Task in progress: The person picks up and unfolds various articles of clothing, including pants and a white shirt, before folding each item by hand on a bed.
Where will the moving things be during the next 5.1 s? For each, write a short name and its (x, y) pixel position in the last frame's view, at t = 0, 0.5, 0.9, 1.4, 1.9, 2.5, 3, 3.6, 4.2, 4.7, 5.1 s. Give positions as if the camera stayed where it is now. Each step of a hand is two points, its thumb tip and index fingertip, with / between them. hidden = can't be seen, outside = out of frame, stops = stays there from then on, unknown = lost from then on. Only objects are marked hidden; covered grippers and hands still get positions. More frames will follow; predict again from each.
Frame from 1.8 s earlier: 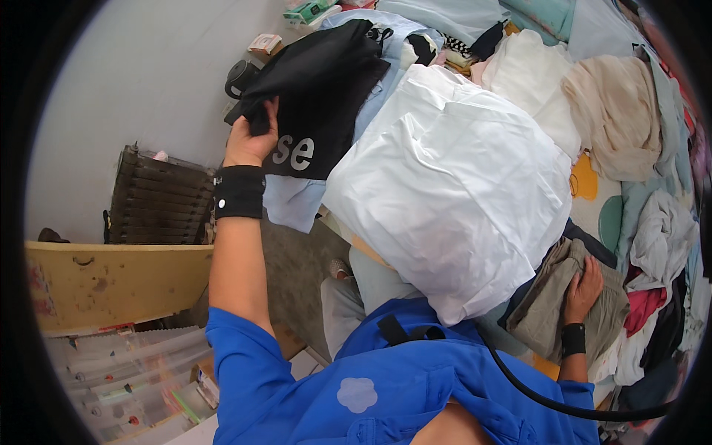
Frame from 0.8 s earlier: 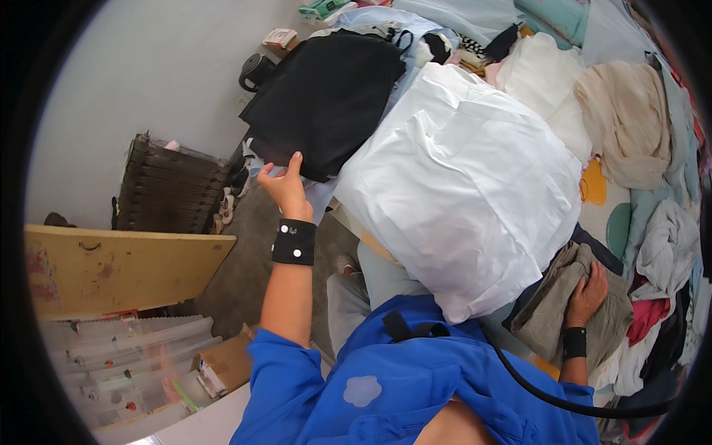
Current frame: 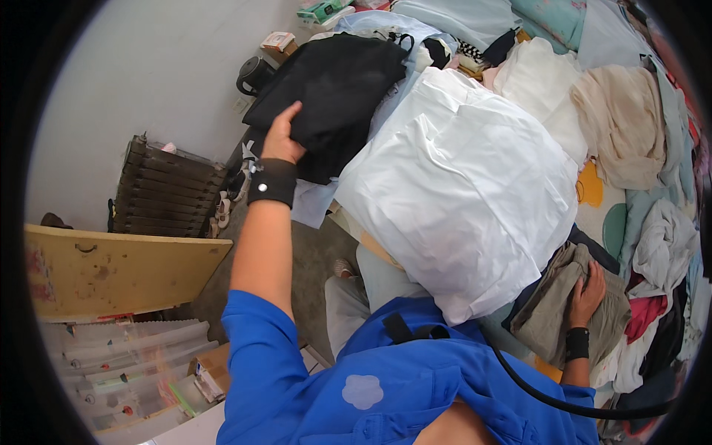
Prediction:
plain black folded pants: (328, 87) (337, 39) (618, 235) (575, 323) (561, 305) (562, 304) (571, 303) stops
black garment with white lettering: (325, 159) (325, 159) (325, 159) (325, 159) (325, 159) (325, 159) (325, 159) (325, 159) (313, 104) (317, 93) (308, 26)
left hand: (301, 101)/(310, 102) (294, 64)/(278, 24) (598, 158)/(580, 126) (565, 328)/(573, 305) (526, 309)/(528, 286) (520, 307)/(529, 279) (499, 335)/(518, 313) (281, 175)/(280, 172) (267, 137)/(276, 132) (267, 108)/(281, 101) (228, 25)/(264, 4)
right hand: (582, 278)/(593, 262) (602, 270)/(606, 248) (539, 241)/(494, 237) (631, 341)/(623, 317) (600, 329)/(601, 318) (587, 305)/(606, 284) (574, 314)/(594, 295) (567, 291)/(573, 276) (576, 276)/(576, 269) (572, 275)/(570, 269) (539, 243)/(534, 227)

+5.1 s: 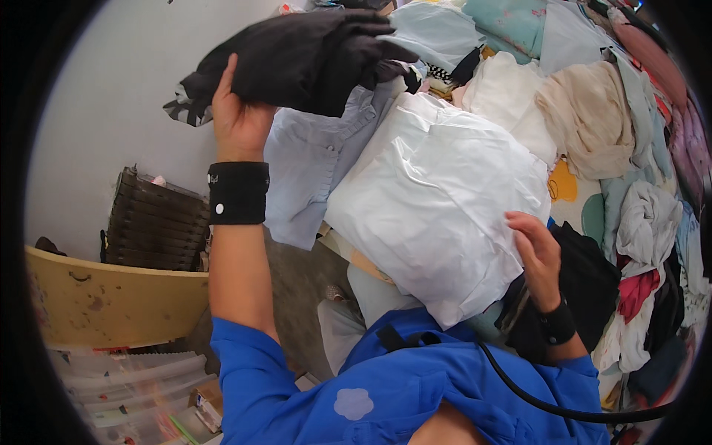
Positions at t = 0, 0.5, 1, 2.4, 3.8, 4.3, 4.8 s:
black garment with white lettering: (300, 61) (484, 148) (466, 222) (573, 315) (592, 288) stops
left hand: (230, 59)/(260, 40) (374, 54)/(419, 39) (354, 223)/(373, 208) (525, 366)/(531, 359) (442, 169)/(431, 141) (392, 175)/(380, 151) (350, 235)/(359, 234)
right hand: (517, 236)/(510, 222) (566, 153)/(532, 139) (568, 212)/(552, 204) (627, 287)/(633, 271) (469, 217)/(462, 186) (481, 214)/(479, 185) (448, 275)/(441, 239)

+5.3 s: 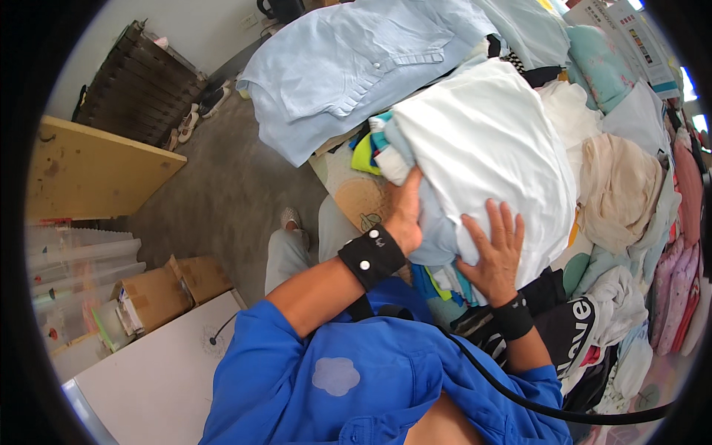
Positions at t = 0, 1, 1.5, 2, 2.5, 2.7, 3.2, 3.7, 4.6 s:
black garment with white lettering: (560, 336) (560, 336) (560, 336) (560, 336) (560, 336) (560, 336) (545, 356) (538, 355) (544, 359)
stack of folded clothes with white top: (481, 172) (477, 174) (487, 187) (452, 171) (486, 183) (487, 190) stops
left hand: (423, 157)/(436, 158) (407, 184)/(407, 162) (412, 164)/(413, 147) (386, 152)/(391, 140) (458, 152)/(468, 131) (462, 141)/(480, 117) (380, 182)/(392, 155) (403, 219)/(423, 211) (425, 221)/(450, 205)
right hand: (466, 258)/(466, 217) (544, 124)/(538, 127) (559, 156)/(547, 152) (532, 130)/(532, 136) (527, 190)/(545, 175) (525, 180)/(542, 169) (566, 312)/(575, 309) (530, 307)/(537, 312) (513, 356)/(519, 358)

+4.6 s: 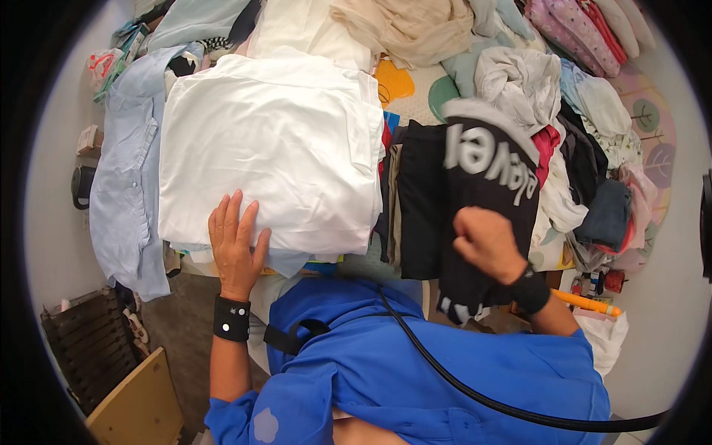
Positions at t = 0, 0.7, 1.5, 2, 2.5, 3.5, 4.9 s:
black garment with white lettering: (487, 206) (463, 208) (448, 200) stops
white zip-up shirt: (518, 83) (518, 83) (518, 83) (518, 83) (518, 83) (409, 43) hidden
left hand: (261, 230)/(254, 203) (259, 234)/(257, 207) (255, 239)/(252, 216) (255, 170)/(247, 138) (252, 178)/(241, 146) (254, 183)/(242, 153) (276, 176)/(261, 144)
right hand: (462, 231)/(468, 227) (418, 196)/(420, 165) (416, 169)/(421, 146) (411, 173)/(416, 150) (436, 155)/(442, 135) (321, 79)/(313, 71) unknown

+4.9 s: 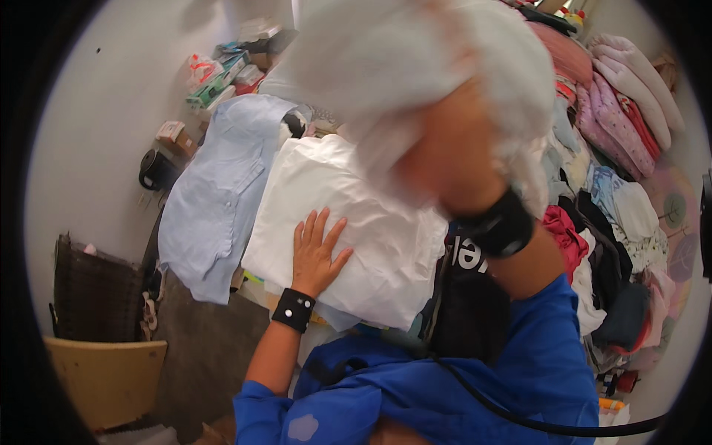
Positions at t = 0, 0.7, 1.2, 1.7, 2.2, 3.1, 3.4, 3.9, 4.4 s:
white zip-up shirt: (417, 83) (304, 241) (325, 232) (324, 232) (334, 221) (295, 203) (301, 218) (296, 279) (199, 276)
left hand: (357, 245)/(353, 215) (247, 260)/(264, 242) (242, 243)/(253, 227) (255, 235)/(256, 219) (160, 228)/(159, 220) (49, 269)/(46, 255) (125, 287)/(125, 274) (255, 228)/(246, 203) unknown
right hand: (388, 80)/(354, 9) (389, 246)/(379, 236) (468, 159)/(457, 158) (418, 168)/(413, 173) (561, 83)/(553, 79) (593, 33)/(598, 25) (506, 1)/(495, 1) (259, 217)/(248, 207) (379, 280)/(376, 225)

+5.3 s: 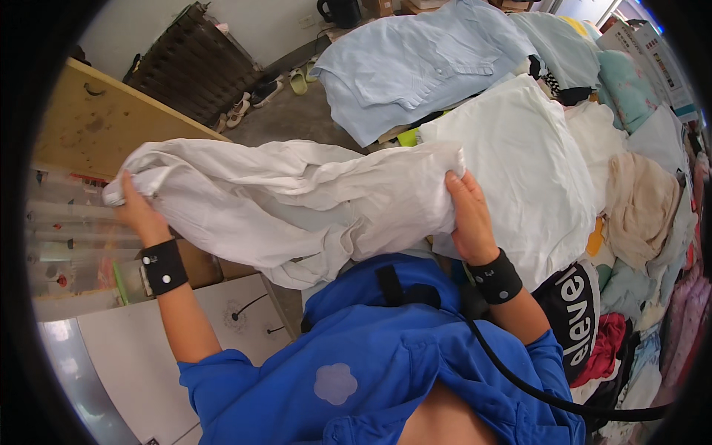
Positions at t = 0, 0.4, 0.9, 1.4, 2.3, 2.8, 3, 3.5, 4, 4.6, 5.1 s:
white zip-up shirt: (306, 206) (383, 198) (430, 182) (284, 109) (253, 97) (229, 165) (234, 132) (181, 114) (134, 226) (126, 269) (174, 218)
left hand: (127, 170)/(123, 172) (251, 174)/(243, 167) (400, 247)/(397, 204) (136, 124)/(141, 106) unknown
right hand: (449, 173)/(433, 163) (516, 164)/(495, 152) (538, 123)/(520, 114) outside (298, 134)/(284, 119) (316, 171)/(301, 160) (369, 54)/(367, 58) outside (278, 181)/(267, 101) (251, 223)/(247, 217) (258, 155)/(257, 155)

